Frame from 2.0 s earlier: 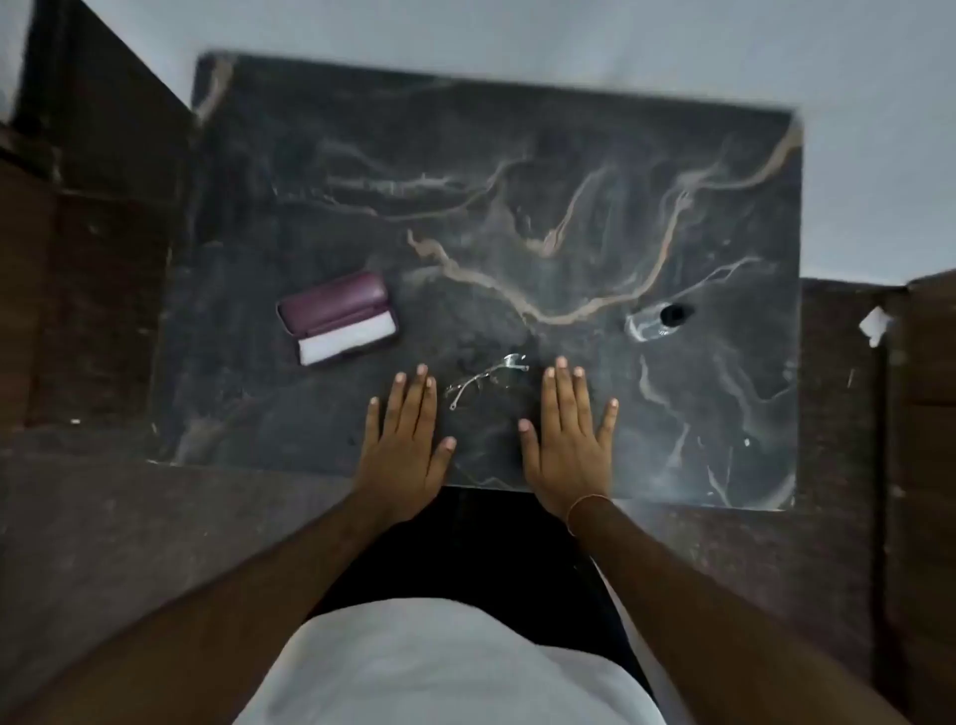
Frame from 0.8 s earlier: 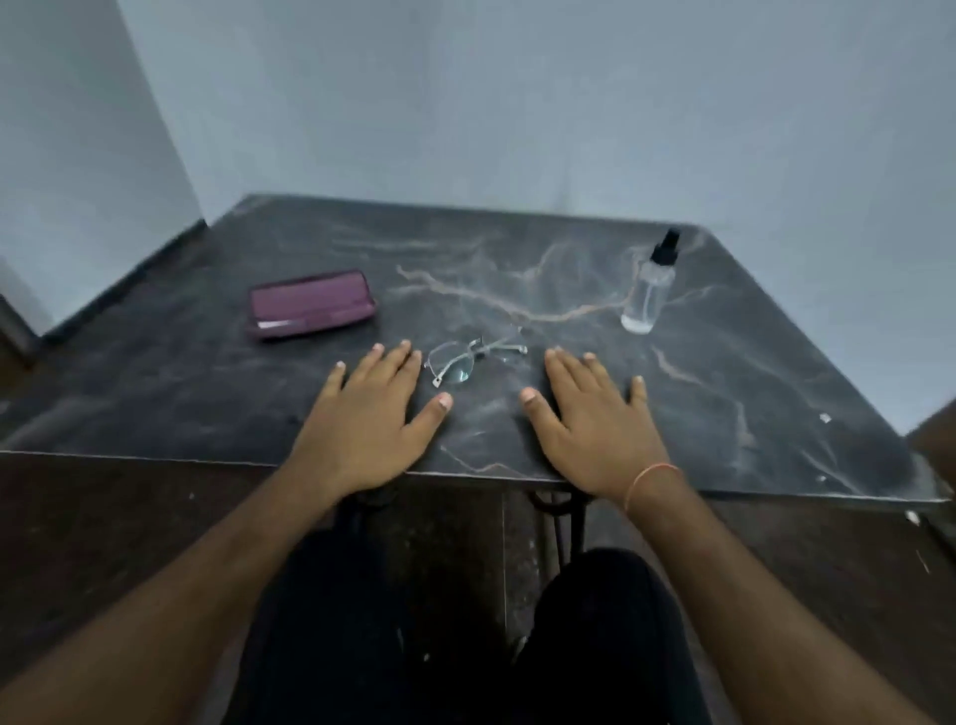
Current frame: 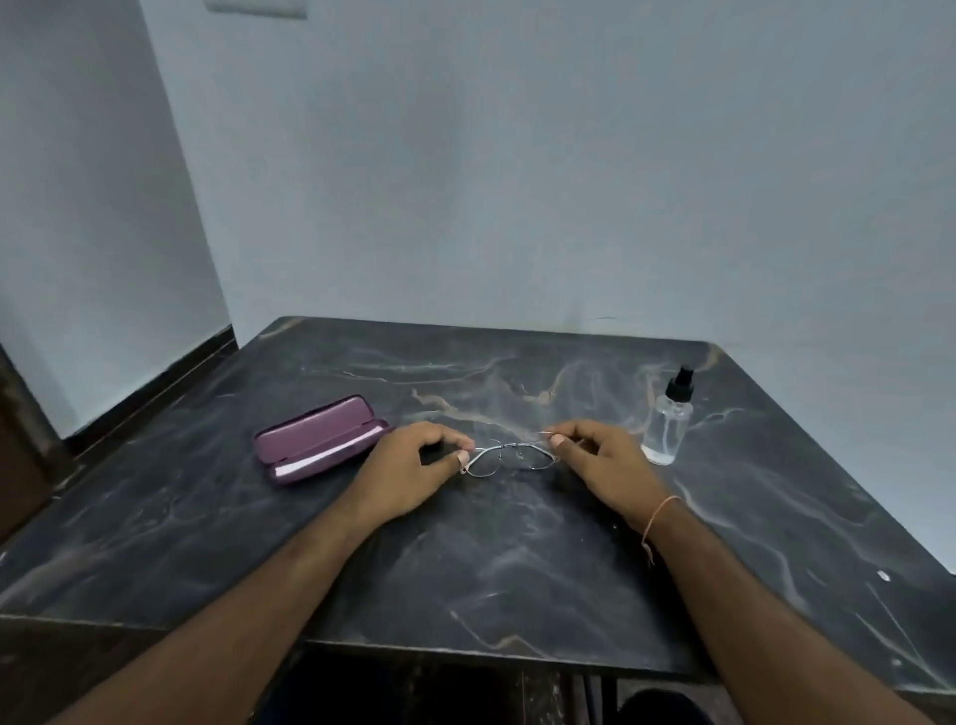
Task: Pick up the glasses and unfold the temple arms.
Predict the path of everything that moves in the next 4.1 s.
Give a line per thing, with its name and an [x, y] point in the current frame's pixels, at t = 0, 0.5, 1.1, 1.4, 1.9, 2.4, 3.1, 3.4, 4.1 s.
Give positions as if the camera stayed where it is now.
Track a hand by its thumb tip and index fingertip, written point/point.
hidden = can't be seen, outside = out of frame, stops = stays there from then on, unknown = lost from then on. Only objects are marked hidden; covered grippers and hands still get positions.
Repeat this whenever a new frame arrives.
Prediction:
silver wire-frame glasses: [508, 454] [507, 451] [506, 455] [503, 447] [508, 439] [506, 437] [507, 434] [505, 431] [513, 422]
left hand: [463, 456]/[471, 451] [465, 443]/[472, 440] [461, 442]/[474, 434] [458, 438]/[472, 429] [460, 440]/[468, 425] [468, 454]/[468, 424] [458, 434]/[469, 417] [455, 420]/[469, 403] [450, 419]/[473, 407]
right hand: [553, 439]/[544, 440] [558, 441]/[547, 437] [560, 446]/[547, 444] [559, 445]/[543, 442] [557, 443]/[543, 430] [563, 453]/[553, 426] [554, 452]/[544, 426] [549, 438]/[547, 423] [570, 425]/[558, 409]

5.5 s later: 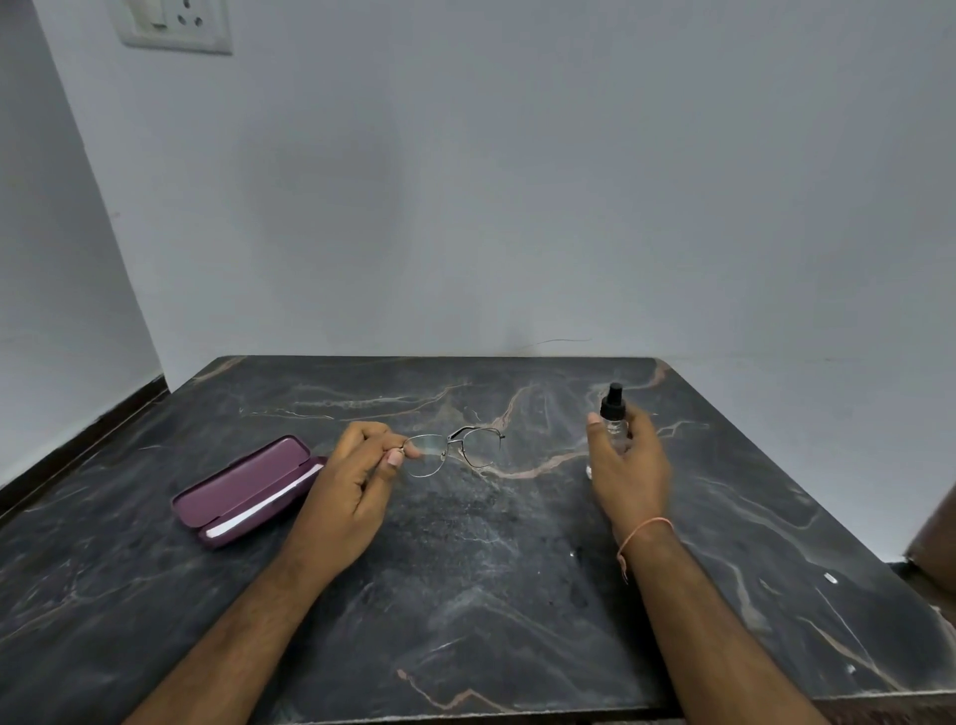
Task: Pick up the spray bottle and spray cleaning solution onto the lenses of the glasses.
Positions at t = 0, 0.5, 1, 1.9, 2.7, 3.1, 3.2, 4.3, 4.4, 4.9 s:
silver wire-frame glasses: [451, 445] [448, 443] [450, 436] [445, 427] [451, 435] [452, 436] [452, 436] [441, 426] stops
clear spray bottle with black nozzle: [612, 429] [576, 464] [539, 479] [490, 495] [492, 490] [491, 492] [490, 493] [530, 480] stops
left hand: [395, 448]/[420, 447] [394, 444]/[418, 444] [397, 434]/[420, 438] [388, 429]/[404, 446] [397, 435]/[412, 453] [399, 437]/[415, 455] [400, 437]/[416, 456] [379, 428]/[399, 445] stops
right hand: [594, 413]/[602, 406] [589, 405]/[550, 423] [552, 391]/[519, 456] [465, 424]/[467, 493] [474, 419]/[472, 488] [467, 419]/[468, 491] [469, 422]/[469, 491] [518, 398]/[503, 463] stops

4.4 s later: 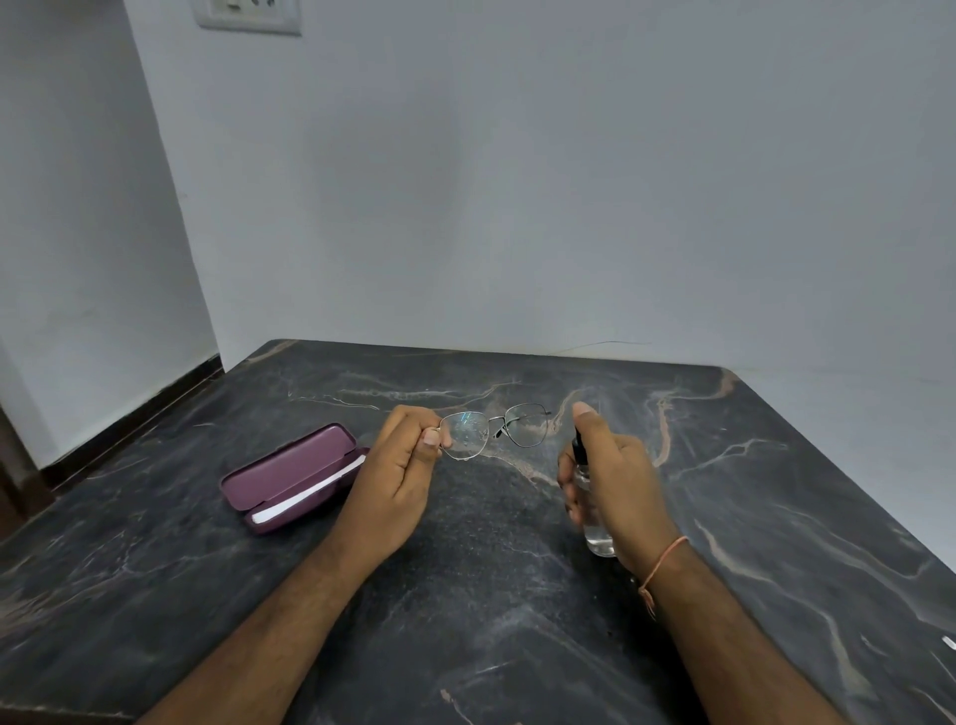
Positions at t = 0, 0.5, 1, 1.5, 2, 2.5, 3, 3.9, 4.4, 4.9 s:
silver wire-frame glasses: [496, 426] [497, 427] [500, 429] [497, 427] [493, 421] [497, 424] [499, 427] [472, 395] [400, 363] [431, 396]
clear spray bottle with black nozzle: [589, 493] [587, 494] [585, 496] [597, 495] [589, 501] [588, 498] [595, 487] [602, 451] [560, 468] [571, 462]
left hand: [431, 425]/[452, 444] [432, 426]/[451, 446] [434, 426]/[453, 446] [431, 428]/[452, 446] [427, 422]/[445, 439] [430, 424]/[449, 442] [431, 427]/[452, 446] [409, 404]/[434, 419] [391, 403]/[395, 400] [424, 410]/[450, 391]
right hand: [582, 402]/[558, 476] [582, 406]/[558, 478] [577, 407]/[557, 481] [592, 411]/[572, 477] [577, 417]/[560, 488] [576, 410]/[557, 484] [599, 401]/[569, 469] [557, 427]/[569, 407] [504, 469]/[512, 429] [519, 444]/[524, 437]

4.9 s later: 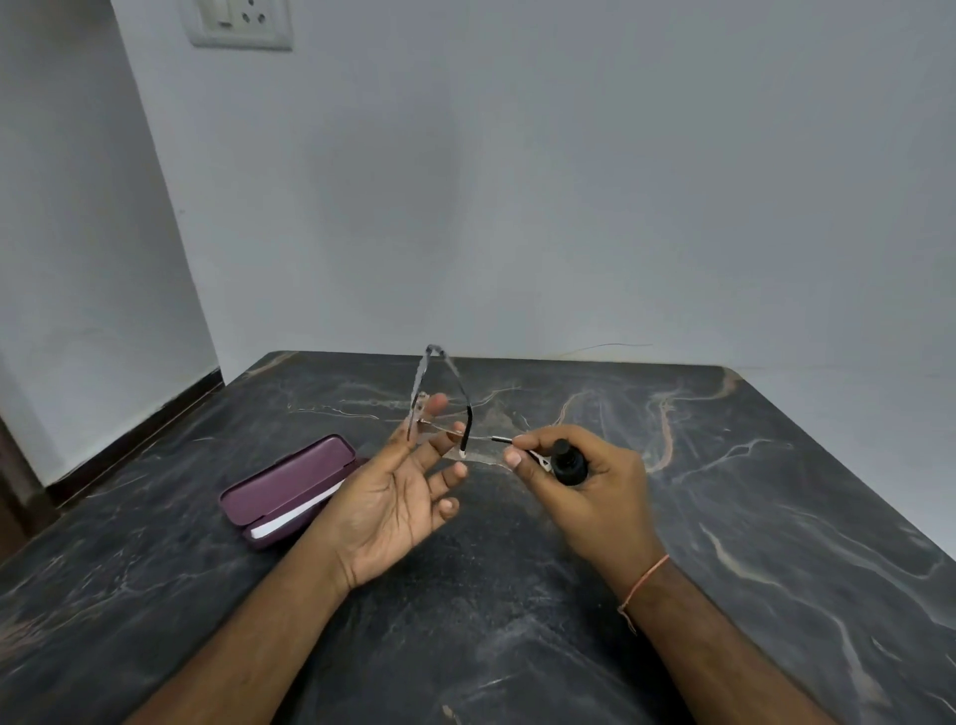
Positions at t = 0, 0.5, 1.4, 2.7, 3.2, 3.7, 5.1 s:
silver wire-frame glasses: [427, 405] [449, 447] [498, 463] [507, 441] [513, 475] [501, 453] [496, 447]
clear spray bottle with black nozzle: [571, 468] [594, 456] [642, 436] [555, 530] [557, 532] [579, 520] [586, 515]
left hand: [421, 420]/[447, 400] [376, 428]/[400, 402] [452, 465]/[457, 456] [461, 454]/[460, 444] [464, 455]/[465, 445] [448, 444]/[448, 437] [443, 440]/[441, 430]
right hand: [517, 452]/[522, 444] [553, 430]/[560, 432] [596, 404]/[599, 408] [528, 446]/[533, 470] [532, 447]/[535, 473] [554, 434]/[546, 465] [573, 429]/[552, 428]

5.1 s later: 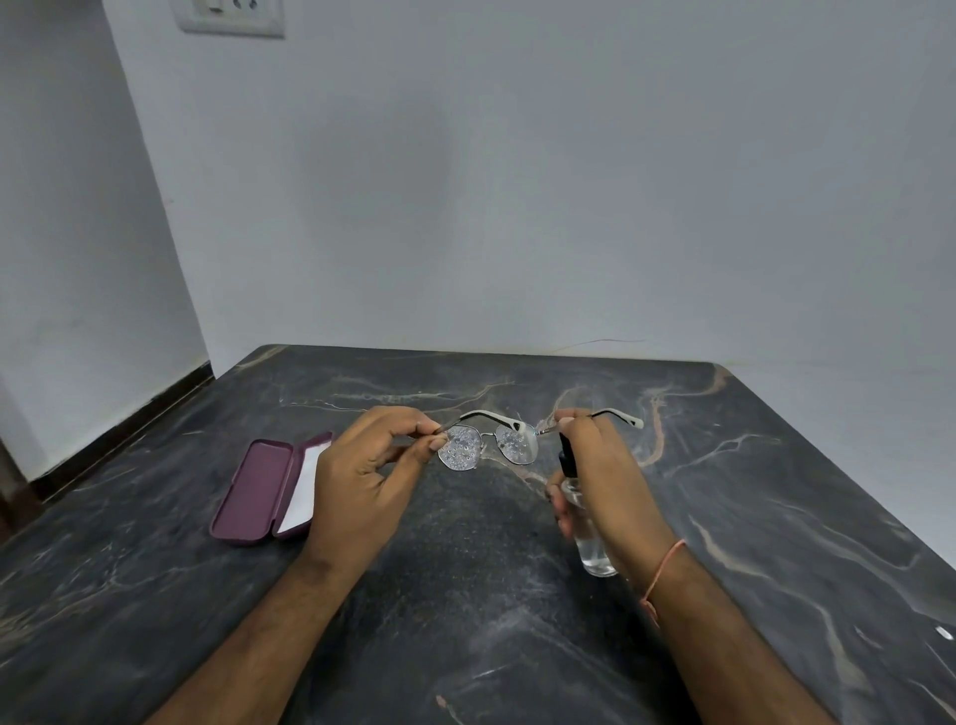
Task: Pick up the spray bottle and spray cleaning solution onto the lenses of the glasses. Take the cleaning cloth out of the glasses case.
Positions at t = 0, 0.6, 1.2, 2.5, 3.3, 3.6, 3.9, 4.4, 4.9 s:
silver wire-frame glasses: [490, 441] [477, 445] [476, 456] [490, 471] [450, 494] [485, 478] stops
clear spray bottle with black nozzle: [580, 508] [639, 455] [649, 457] stops
white cleaning cloth: [303, 489] [303, 489] [303, 489] [303, 489] [303, 489] [303, 489] [322, 487] [313, 487] [504, 463]
purple glasses case: [275, 489] [275, 489] [275, 489] [275, 489] [289, 481] [300, 481] [299, 476] [300, 479] [315, 485]
left hand: [438, 433]/[436, 423] [428, 431]/[428, 419] [428, 430]/[430, 422] [410, 478]/[437, 464] [325, 510]/[283, 461] [334, 521]/[279, 446] [334, 526]/[287, 443] [335, 519]/[289, 452] [322, 491]/[294, 452]
right hand: [567, 423]/[546, 423] [601, 432]/[626, 395] [710, 415]/[684, 462] [565, 506]/[587, 522] [436, 481]/[436, 465] [352, 451]/[356, 437] [352, 453]/[378, 448] [358, 445]/[368, 450] [516, 423]/[522, 405]

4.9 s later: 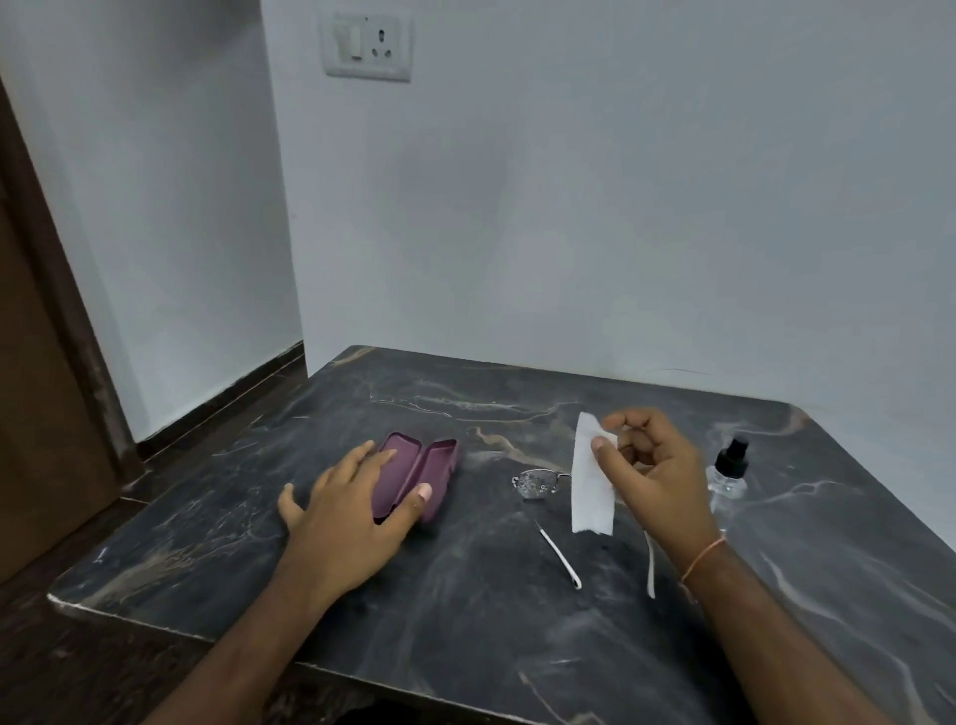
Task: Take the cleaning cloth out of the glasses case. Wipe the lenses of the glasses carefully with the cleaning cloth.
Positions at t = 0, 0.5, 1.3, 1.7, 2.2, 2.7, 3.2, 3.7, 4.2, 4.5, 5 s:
silver wire-frame glasses: [563, 483] [563, 483] [563, 483] [563, 483] [563, 483] [563, 483] [563, 483] [563, 483] [587, 481] [579, 471] [550, 433]
white cleaning cloth: [593, 475] [604, 464] [576, 451] [595, 460] [593, 458] [593, 458] [592, 447] [612, 441] [618, 434] [655, 412] [642, 438]
left hand: [423, 481]/[393, 444] [587, 464]/[584, 442] [564, 433]/[578, 414] [571, 464]/[585, 434] [563, 448]/[578, 438] [580, 447]/[580, 440] [573, 438]/[581, 425] [505, 452]/[529, 446] [535, 504]/[549, 480] [542, 458]/[544, 448] [524, 406]/[522, 403]
right hand: [597, 441]/[606, 425] [603, 435]/[619, 408] [586, 459]/[589, 429] [604, 453]/[594, 446] [610, 453]/[598, 442] [613, 452]/[594, 438] [584, 448]/[583, 433] [606, 436]/[607, 426] [613, 428]/[615, 417] [656, 408]/[658, 399] [632, 434]/[628, 432]

